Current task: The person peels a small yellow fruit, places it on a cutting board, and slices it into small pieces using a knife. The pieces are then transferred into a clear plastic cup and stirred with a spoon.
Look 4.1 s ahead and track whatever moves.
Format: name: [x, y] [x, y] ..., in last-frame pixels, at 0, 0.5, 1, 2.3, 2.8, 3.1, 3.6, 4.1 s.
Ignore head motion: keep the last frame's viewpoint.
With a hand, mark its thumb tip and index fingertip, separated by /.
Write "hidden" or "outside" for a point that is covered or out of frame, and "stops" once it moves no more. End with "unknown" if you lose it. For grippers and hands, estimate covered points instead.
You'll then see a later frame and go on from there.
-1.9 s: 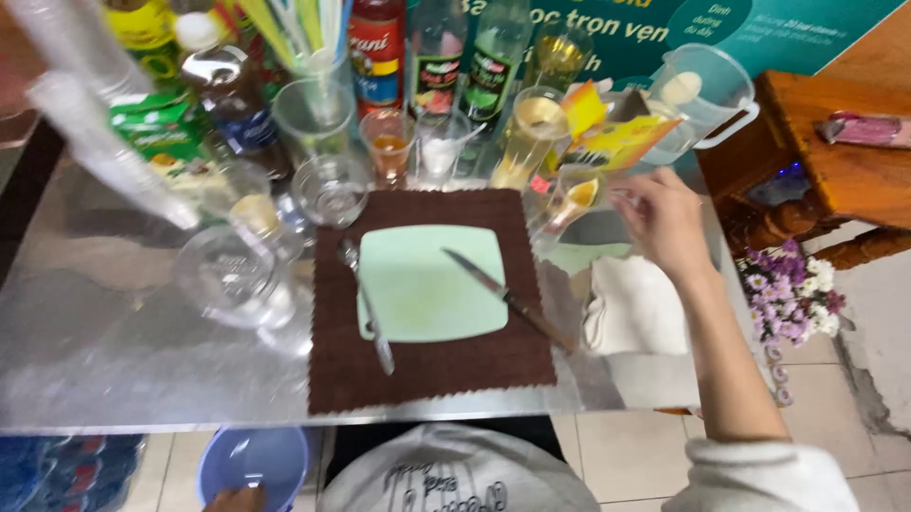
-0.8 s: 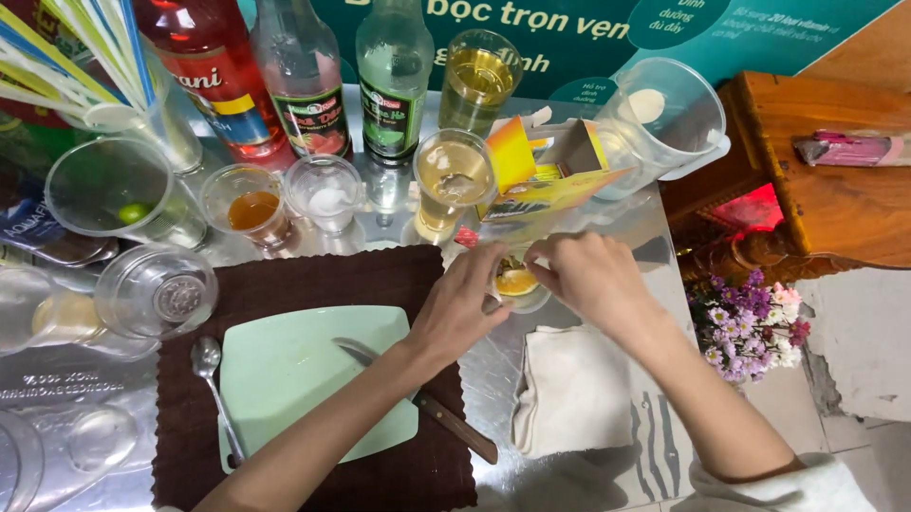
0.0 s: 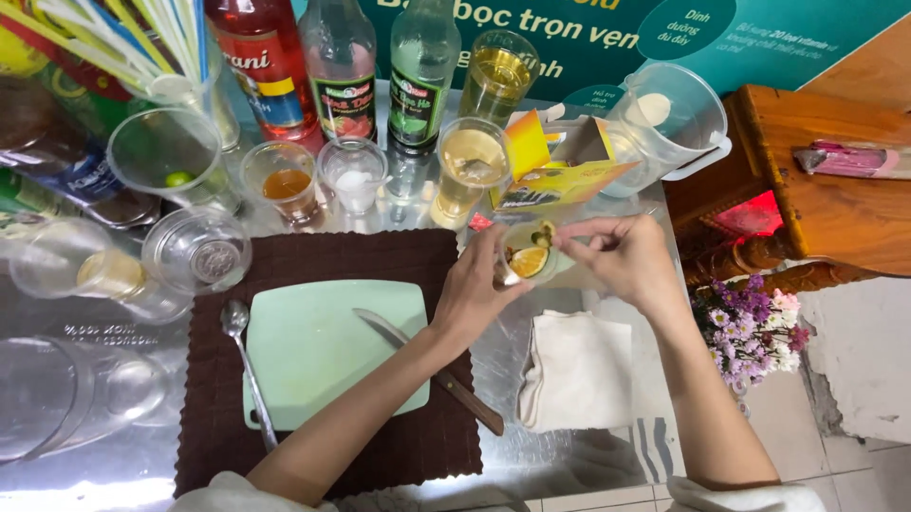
clear plastic cup with orange wedge: [525, 259] [522, 256] [520, 256] [507, 266] [507, 266] [507, 266] [507, 266] [529, 262]
small yellow fruit scrap with dark center: [542, 235] [541, 221] [519, 248] [124, 255] [80, 238] [85, 260] stops
left hand: [529, 287]/[503, 230] [540, 287]/[516, 219] [547, 286]/[523, 221] outside outside outside [453, 377]/[450, 335] [533, 287]/[538, 239]
right hand: [562, 250]/[558, 238] [556, 230]/[557, 218] [538, 242]/[535, 240] [74, 270]/[90, 273] [30, 245]/[45, 238] [98, 249]/[84, 236] [564, 242]/[560, 232] [554, 271]/[547, 265]

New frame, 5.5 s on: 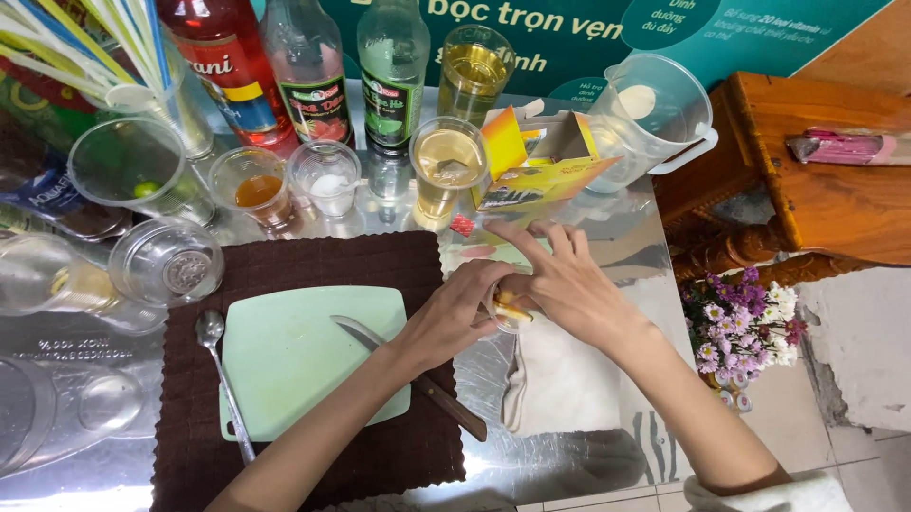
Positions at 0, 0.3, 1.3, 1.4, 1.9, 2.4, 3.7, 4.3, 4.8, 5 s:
knife with brown handle: [413, 377] [413, 377] [413, 377] [405, 364] [383, 382] [384, 420] [374, 404] [393, 425] [391, 410] [394, 421]
clear plastic cup with orange wedge: [508, 303] [500, 279] [496, 264] stops
yellow-orange fruit chunk: [505, 296] [514, 274] [325, 382] [332, 381] [327, 381] [328, 380] [332, 376] [334, 375] [330, 374] [328, 380]
left hand: [499, 317]/[512, 266] [504, 304]/[490, 241] [306, 404]/[306, 385] [316, 397]/[321, 382] [312, 398]/[312, 376] [302, 389]/[315, 371] [303, 380]/[313, 376] [294, 387]/[315, 381] [295, 388]/[315, 386] [315, 392]/[312, 380]
right hand: [516, 303]/[514, 292] [529, 287]/[525, 259] [390, 368]/[399, 343] [411, 386]/[428, 362] [388, 419]/[385, 384] [396, 464]/[389, 407] [379, 442]/[374, 389] [397, 467]/[389, 411] [402, 452]/[399, 401] [396, 453]/[387, 403]

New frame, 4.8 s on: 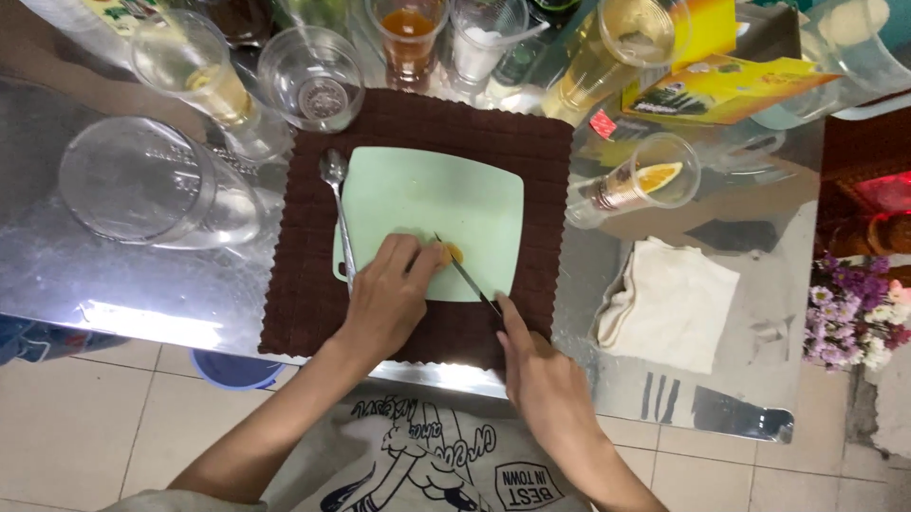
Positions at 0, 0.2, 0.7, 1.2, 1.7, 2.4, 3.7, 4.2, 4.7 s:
knife with brown handle: [490, 306] [496, 316] [510, 299] [546, 296] [509, 278] [477, 290] [477, 296] [470, 284] [475, 294]
yellow-orange fruit chunk: [441, 255] [442, 260] [634, 207] [649, 192] stops
left hand: [415, 257]/[438, 260] [439, 265]/[440, 252] [643, 220]/[647, 198] [564, 210]/[567, 196] [461, 246]/[459, 239] [438, 251]/[446, 236] [423, 268]/[443, 239] [425, 264]/[444, 241] [427, 257]/[442, 240]
right hand: [503, 346]/[506, 298] [500, 344]/[503, 295] [518, 334]/[519, 295] [547, 329]/[554, 289] [519, 313]/[515, 270] [505, 344]/[488, 289] [499, 349]/[486, 294] [504, 340]/[478, 283] [500, 351]/[484, 294]

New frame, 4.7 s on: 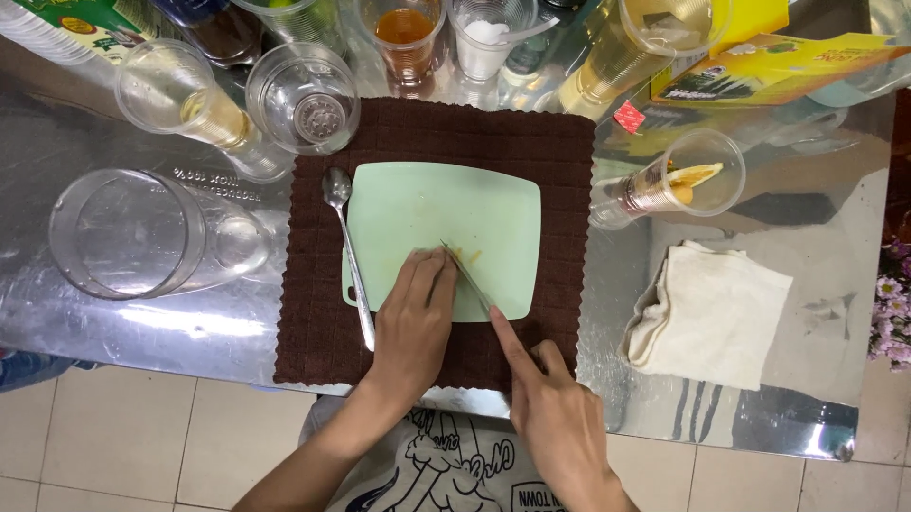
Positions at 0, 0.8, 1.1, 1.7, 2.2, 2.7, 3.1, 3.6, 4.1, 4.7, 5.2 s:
knife with brown handle: [490, 311] [497, 308] [490, 312] [500, 302] [473, 287] [497, 309] [491, 307] [496, 311] [490, 310] [500, 294] [484, 302]
right hand: [519, 372]/[499, 312] [522, 368]/[506, 308] [522, 372]/[498, 311] [522, 362]/[507, 304] [514, 350]/[480, 292] [521, 370]/[505, 310] [519, 368]/[497, 308] [525, 371]/[507, 312] [518, 369]/[496, 310] [524, 357]/[508, 300] [511, 357]/[491, 299]

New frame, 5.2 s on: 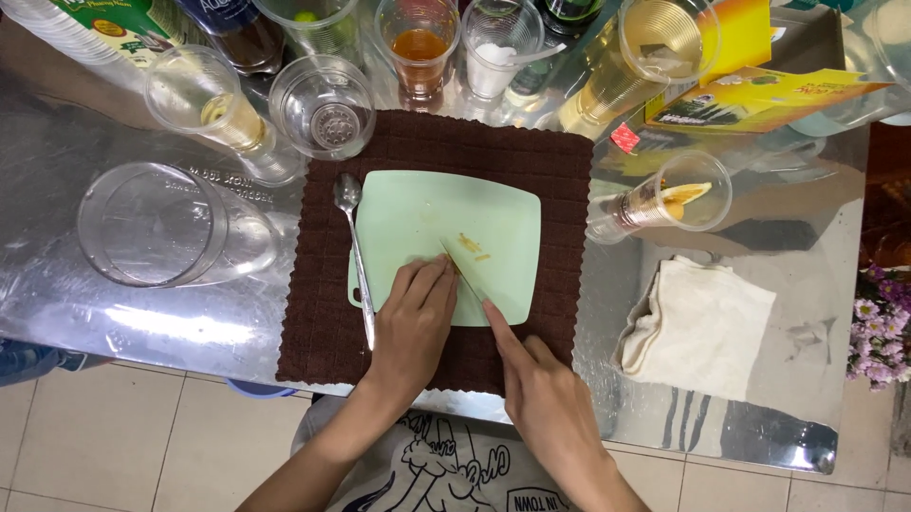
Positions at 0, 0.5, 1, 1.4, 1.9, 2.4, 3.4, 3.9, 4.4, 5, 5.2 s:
knife with brown handle: [485, 306] [495, 305] [483, 306] [491, 318] [488, 310] [485, 312] [483, 310] [481, 308] [471, 294] [484, 310] [484, 312]
left hand: [450, 279]/[454, 268] [453, 276]/[453, 267] [451, 279]/[451, 270] [443, 289]/[450, 263] [449, 290]/[450, 265] [445, 291]/[446, 265] [425, 297]/[446, 264] [426, 294]/[443, 266] [413, 303]/[442, 266] stops
right hand: [510, 360]/[493, 303] [519, 363]/[504, 305] [509, 363]/[488, 305] [518, 381]/[499, 321] [507, 368]/[495, 309] [507, 369]/[492, 312] [503, 368]/[489, 309] [501, 370]/[491, 311] [494, 349]/[477, 295] [500, 370]/[491, 313] [500, 372]/[491, 314]

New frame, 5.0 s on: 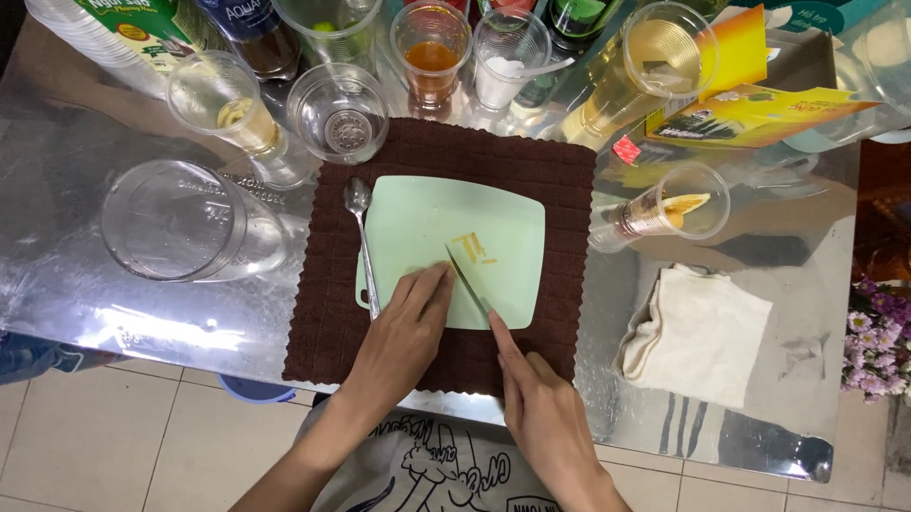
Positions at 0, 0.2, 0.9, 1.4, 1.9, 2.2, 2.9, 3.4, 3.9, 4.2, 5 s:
knife with brown handle: [490, 313] [489, 316] [476, 298] [483, 305] [480, 297] [478, 297] [527, 297] [529, 332] [524, 307] [540, 290] [553, 286]
left hand: [427, 303]/[450, 267] [427, 304]/[449, 268] [429, 292]/[439, 252] [408, 296]/[436, 250] [408, 295]/[434, 250] [403, 302]/[434, 250] [418, 292]/[449, 257] [461, 254]/[471, 217] [476, 273]/[476, 219] [471, 268]/[472, 222] [465, 257]/[474, 216]
right hand: [504, 373]/[497, 316] [504, 375]/[497, 317] [504, 357]/[481, 296] [512, 368]/[489, 304] [501, 357]/[487, 294] [501, 353]/[485, 291] [541, 359]/[538, 297] [542, 381]/[545, 320] [531, 356]/[535, 298] [553, 346]/[556, 284] [625, 360]/[564, 288]

